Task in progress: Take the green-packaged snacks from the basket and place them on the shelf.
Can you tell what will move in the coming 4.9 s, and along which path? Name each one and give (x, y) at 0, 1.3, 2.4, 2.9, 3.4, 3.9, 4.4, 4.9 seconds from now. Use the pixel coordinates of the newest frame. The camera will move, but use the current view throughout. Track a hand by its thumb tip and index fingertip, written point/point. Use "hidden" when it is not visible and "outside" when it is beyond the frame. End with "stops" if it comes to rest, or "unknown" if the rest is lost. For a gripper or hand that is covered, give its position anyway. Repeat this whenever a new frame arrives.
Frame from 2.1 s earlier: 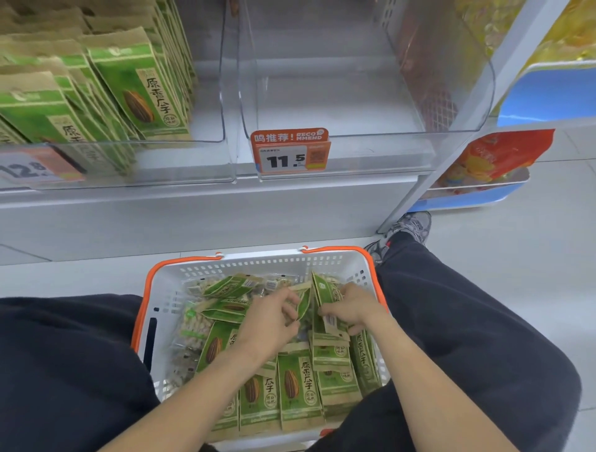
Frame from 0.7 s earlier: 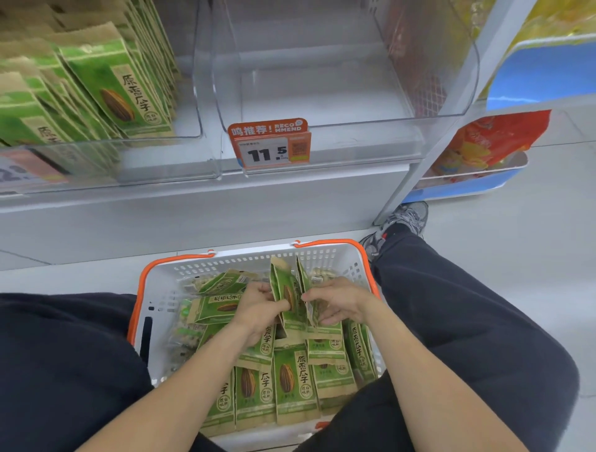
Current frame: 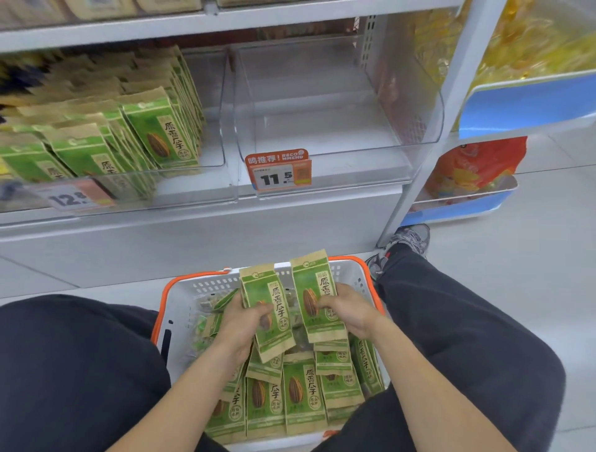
bunch of green sunflower seed packets: (293, 304) (129, 90) (152, 145) stops
bunch of green sunflower seed packets: (218, 309) (218, 309) (218, 309) (232, 309) (231, 323) (246, 319) stops
left hand: (274, 307)/(269, 293) (105, 125)/(71, 85) (87, 145)/(75, 132) (204, 313)/(200, 311) (209, 334)/(201, 328) (220, 324)/(210, 324) (245, 309)/(221, 313) (241, 321)/(235, 315)
right hand: (313, 306)/(307, 296) (140, 119)/(134, 74) (154, 143)/(157, 134) (245, 294)/(250, 283) (249, 328)/(246, 326) (289, 335)/(278, 334) (279, 332)/(268, 330) (244, 319)/(254, 308)

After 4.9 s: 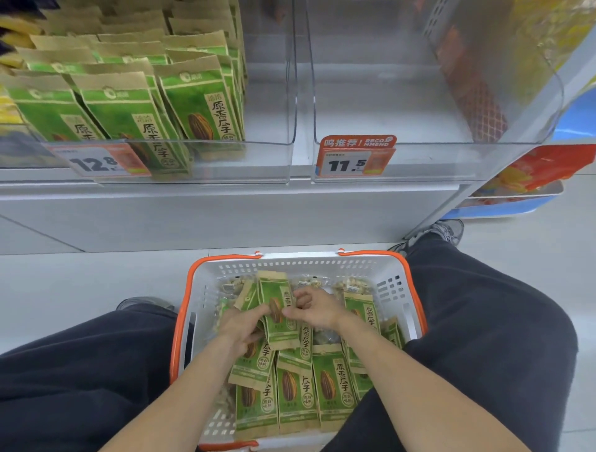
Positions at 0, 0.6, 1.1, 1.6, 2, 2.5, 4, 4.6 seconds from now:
bunch of green sunflower seed packets: (277, 309) (273, 267) (281, 257) (202, 44) (196, 104) (196, 122) (196, 128) (196, 128)
bunch of green sunflower seed packets: (253, 363) (253, 363) (253, 363) (253, 363) (253, 363) (253, 363) (253, 363) (260, 332)
left hand: (276, 313)/(269, 305) (277, 260)/(266, 251) (280, 255)/(285, 227) (151, 131)/(145, 107) (134, 128)/(127, 102) (145, 135)/(121, 72) (243, 237)/(245, 228) (254, 329)/(247, 317)
right hand: (280, 312)/(287, 298) (270, 272)/(273, 247) (275, 261)/(278, 237) (207, 97)/(238, 20) (196, 130)/(207, 82) (175, 126)/(215, 80) (273, 283)/(279, 255) (342, 324)/(356, 327)

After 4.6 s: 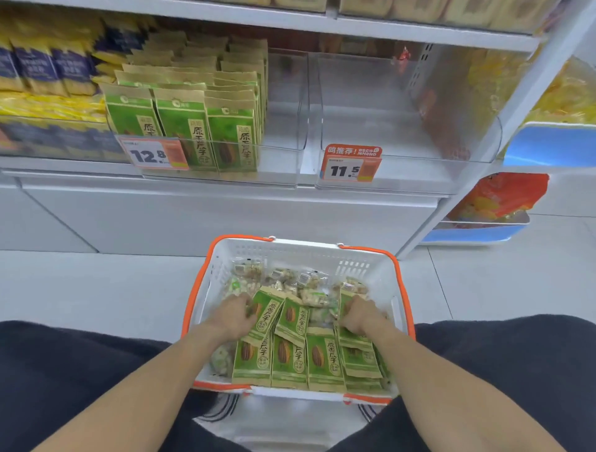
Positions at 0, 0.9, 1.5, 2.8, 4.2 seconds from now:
bunch of green sunflower seed packets: (263, 315) (259, 296) (259, 309) (232, 258) (291, 241)
left hand: (257, 314)/(251, 306) (255, 296)/(242, 290) (254, 310)/(242, 300) (229, 254)/(225, 246) (295, 226)/(285, 226)
right hand: (336, 317)/(349, 320) (323, 292)/(347, 300) (303, 276)/(309, 277) (298, 239)/(322, 242) (300, 211)/(304, 197)

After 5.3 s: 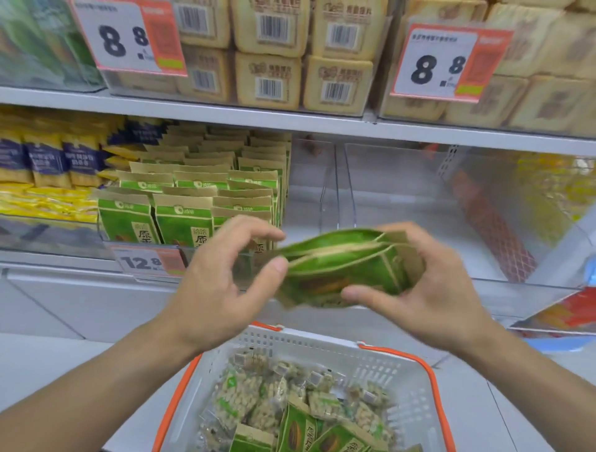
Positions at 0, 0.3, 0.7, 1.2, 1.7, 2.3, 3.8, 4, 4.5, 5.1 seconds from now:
bunch of green sunflower seed packets: (340, 268) (339, 200) (298, 250) stops
bunch of green sunflower seed packets: (321, 433) (321, 433) (321, 433) (321, 433) (321, 433) (321, 433) (291, 379) (298, 380) (283, 375) (312, 367)
left hand: (284, 259)/(284, 236) (260, 255)/(248, 208) (255, 257)/(250, 209) (254, 258)/(250, 210) (247, 247)/(235, 204) (286, 407)/(283, 394) (230, 382)/(252, 358) (261, 372)/(279, 339) (266, 349)/(281, 370) (287, 376)/(281, 348)
right hand: (339, 294)/(361, 241) (333, 225)/(344, 175) (290, 251)/(293, 221) (289, 254)/(294, 218) (294, 256)/(293, 218) (313, 401)/(315, 383) (327, 357)/(328, 346) (325, 373)/(316, 374) (304, 354)/(308, 340) (340, 369)/(337, 333)

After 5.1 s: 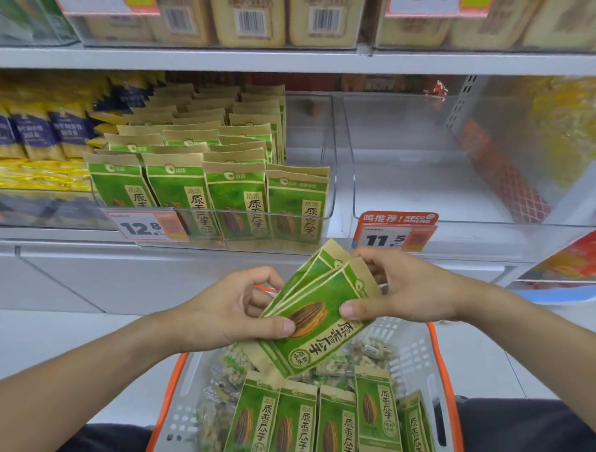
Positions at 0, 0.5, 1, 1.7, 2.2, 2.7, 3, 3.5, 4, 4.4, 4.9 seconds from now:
bunch of green sunflower seed packets: (315, 315) (343, 275) (313, 282) (307, 101) (298, 149) (298, 155) stops
bunch of green sunflower seed packets: (275, 418) (275, 418) (275, 418) (275, 418) (275, 418) (275, 418) (275, 418) (275, 418) (275, 418) (271, 440) (274, 429)
left hand: (291, 324)/(284, 300) (324, 286)/(322, 246) (298, 287)/(286, 233) (243, 205)/(238, 162) (244, 210)/(244, 161) (240, 211)/(246, 162) (239, 212)/(243, 161) (233, 203)/(235, 167) (251, 359)/(244, 345) (251, 415)/(236, 394) (259, 396)/(250, 389)
right hand: (342, 315)/(339, 283) (365, 298)/(352, 234) (338, 287)/(317, 243) (316, 132)/(319, 65) (299, 175)/(293, 152) (286, 160)/(287, 151) (290, 158)/(289, 150) (350, 132)/(349, 135) (311, 358)/(315, 360) (316, 424)/(326, 378) (292, 410)/(305, 384)

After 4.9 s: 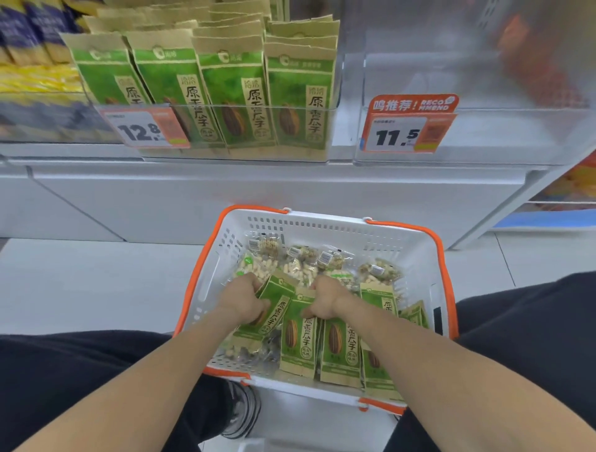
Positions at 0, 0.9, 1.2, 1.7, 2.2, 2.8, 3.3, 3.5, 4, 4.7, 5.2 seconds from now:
bunch of green sunflower seed packets: (282, 322) (229, 39) (246, 66) (226, 69) (266, 26) outside outside outside outside outside outside
left hand: (269, 301)/(261, 295) (271, 130)/(297, 127) (298, 125)/(313, 123) (306, 151)/(308, 123) (291, 146)/(287, 96) (259, 42)/outside (262, 102)/(266, 51) (258, 103)/(270, 52) (258, 106)/(273, 51) (258, 112)/(273, 53) (259, 117)/(274, 52)
right hand: (300, 314)/(312, 295) (327, 135)/(333, 94) (314, 121)/(326, 80) (316, 162)/(310, 82) (348, 96)/(350, 73) outside outside outside (322, 2)/outside (302, 35)/(314, 17) (296, 21)/(311, 18)

